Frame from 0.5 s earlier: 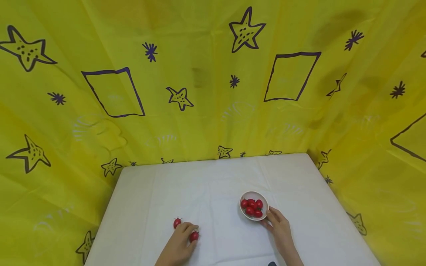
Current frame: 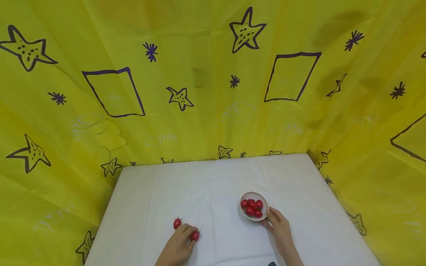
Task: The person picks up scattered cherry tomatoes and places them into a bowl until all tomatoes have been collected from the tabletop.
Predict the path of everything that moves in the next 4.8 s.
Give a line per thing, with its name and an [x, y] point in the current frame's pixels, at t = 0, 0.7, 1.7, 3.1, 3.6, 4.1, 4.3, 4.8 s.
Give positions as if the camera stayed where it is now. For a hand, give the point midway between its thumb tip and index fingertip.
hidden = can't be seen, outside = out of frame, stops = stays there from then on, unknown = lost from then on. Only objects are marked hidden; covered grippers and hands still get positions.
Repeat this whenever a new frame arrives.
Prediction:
red cherry tomato: [195, 236] [199, 234] [226, 217] [251, 205] [251, 207] stops
left hand: [199, 238] [203, 237] [230, 218] [253, 205] [256, 208] [255, 208] [253, 208] [249, 208]

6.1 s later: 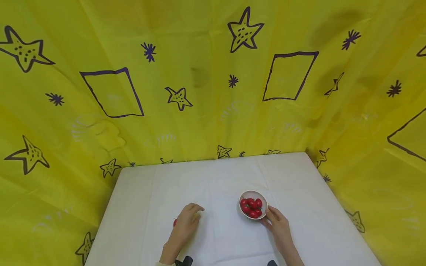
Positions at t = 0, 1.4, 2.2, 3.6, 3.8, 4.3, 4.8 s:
red cherry tomato: [176, 222] [176, 225] [182, 223] [230, 200] [238, 198] [251, 197] [259, 198]
left hand: [205, 215] [183, 226] [189, 225] [237, 201] [245, 200] [258, 200] [261, 199]

